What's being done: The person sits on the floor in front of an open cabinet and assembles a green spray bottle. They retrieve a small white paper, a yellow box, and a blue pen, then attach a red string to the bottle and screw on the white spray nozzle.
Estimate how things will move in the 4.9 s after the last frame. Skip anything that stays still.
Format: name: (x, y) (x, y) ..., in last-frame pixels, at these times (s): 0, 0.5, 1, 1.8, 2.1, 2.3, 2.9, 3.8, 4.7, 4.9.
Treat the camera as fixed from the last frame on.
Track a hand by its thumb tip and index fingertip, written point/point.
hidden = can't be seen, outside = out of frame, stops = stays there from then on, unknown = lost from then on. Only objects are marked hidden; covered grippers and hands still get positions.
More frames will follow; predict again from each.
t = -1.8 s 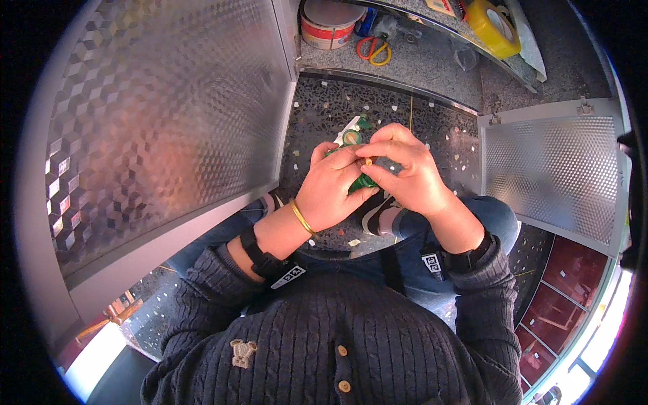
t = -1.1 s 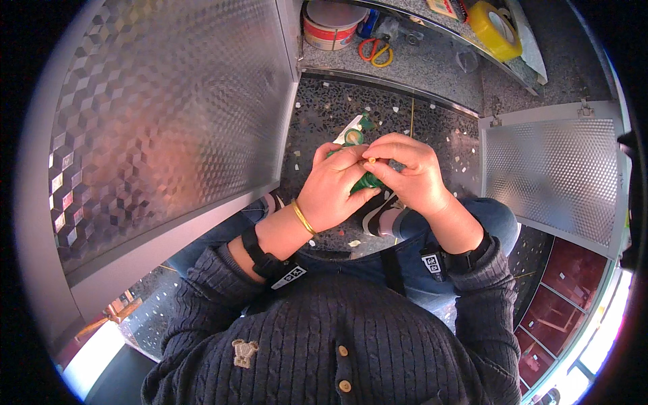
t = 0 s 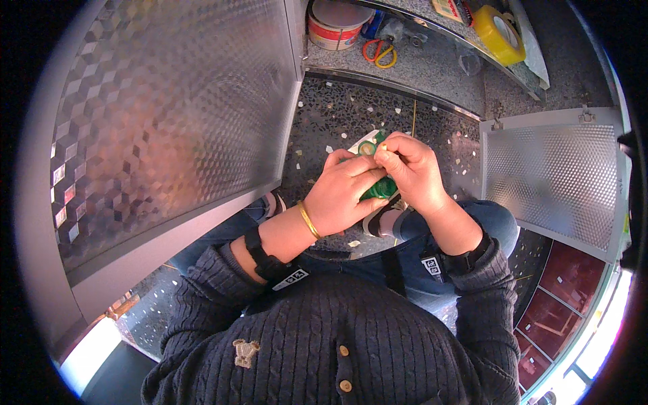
green plastic bottle: (377, 187) (344, 150) (356, 157) (360, 194) (355, 208) (353, 210) (360, 202) (362, 182) (358, 192) (358, 192)
white spray nozzle with tube: (368, 144) (363, 110) (382, 119) (473, 111) (476, 122) (470, 121) (385, 143) (352, 109) (382, 149) (380, 149)
left hand: (382, 201)/(386, 172) (373, 199)/(388, 175) (380, 207)/(396, 193) (375, 197)/(376, 175) (374, 201)/(375, 180) (374, 197)/(370, 177) (374, 180)/(368, 165) (358, 157)/(358, 137) (371, 178)/(365, 159) (369, 180)/(364, 159)
right hand: (377, 155)/(377, 152) (390, 138)/(380, 150) (389, 132)/(383, 147) (466, 118)/(467, 107) (461, 130)/(477, 113) (453, 132)/(470, 113) (378, 158)/(381, 140) (376, 165)/(380, 131) (365, 173)/(376, 148) (367, 174)/(373, 152)

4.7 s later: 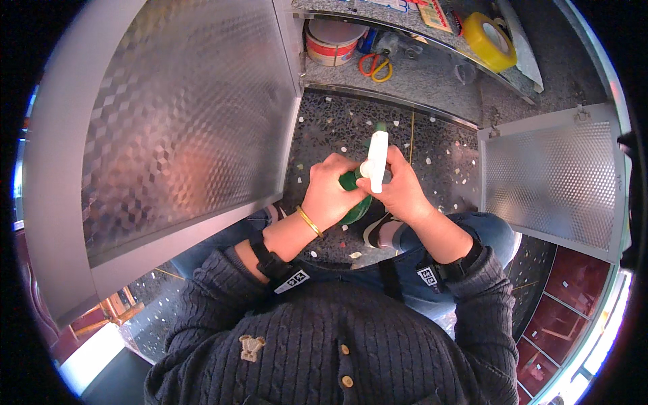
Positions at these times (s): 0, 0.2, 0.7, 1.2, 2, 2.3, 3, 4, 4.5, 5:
green plastic bottle: (354, 202) (354, 202) (354, 199) (353, 198) (363, 166) (368, 165) (373, 177) (368, 162) (363, 163) (369, 161)
white spray nozzle with tube: (376, 161) (374, 161) (380, 161) (365, 158) (303, 118) (296, 125) (308, 125) (298, 124) stops
left hand: (366, 189)/(360, 171) (364, 191)/(359, 171) (364, 187)/(360, 168) (361, 184)/(353, 164) (336, 150)/(329, 131) (308, 138)/(326, 126) (330, 150)/(340, 131) (318, 140)/(329, 122) stops
right hand: (360, 184)/(370, 160) (362, 185)/(368, 163) (359, 184)/(372, 161) (361, 179)/(367, 162) (373, 197)/(389, 143) (374, 203)/(397, 143) (417, 157)/(367, 166) (405, 173)/(385, 150) (402, 179)/(384, 151) (399, 185)/(395, 142)

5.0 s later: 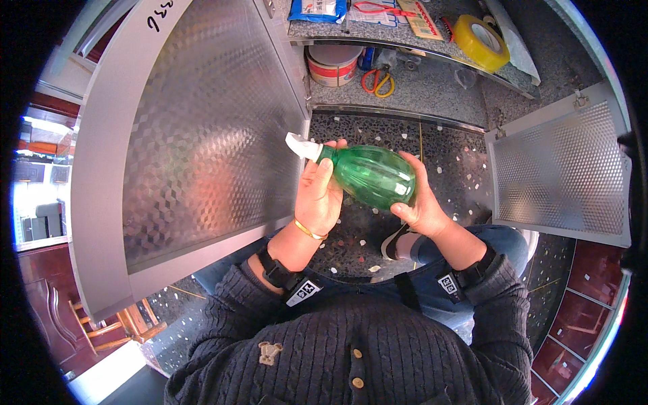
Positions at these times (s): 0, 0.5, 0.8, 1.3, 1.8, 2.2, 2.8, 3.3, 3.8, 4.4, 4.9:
green plastic bottle: (374, 176) (371, 179) (368, 183) (364, 188) (362, 194) (409, 247) (442, 266) (385, 264) (367, 254) stops
white spray nozzle with tube: (305, 147) (303, 150) (300, 160) (301, 167) (307, 158) (410, 195) (471, 225) (430, 240) (412, 248) stops
red cabinet door with silver lining: (205, 152) (205, 152) (205, 152) (205, 152) (205, 152) (205, 152) (205, 152) (205, 152) (205, 152) (205, 152) (379, 63)
red cabinet door with silver lining: (560, 168) (560, 168) (560, 168) (560, 168) (560, 168) (560, 168) (560, 168) (560, 168) (566, 179) (556, 114) (556, 114)
left hand: (325, 161)/(332, 144) (324, 160)/(334, 146) (315, 159)/(334, 155) (318, 160)/(330, 163) (338, 161)/(337, 158) (419, 221)/(421, 209) (470, 251)/(469, 235) (419, 262)/(423, 250) (398, 265)/(398, 249) stops
right hand: (403, 197)/(398, 155) (391, 211)/(396, 159) (381, 215)/(398, 163) (377, 216)/(389, 167) (381, 202)/(388, 178) (474, 164)/(456, 158) (568, 217)/(560, 209) (586, 247)/(587, 251) (558, 228)/(560, 226) (478, 205)/(474, 201) (416, 178)/(431, 138)

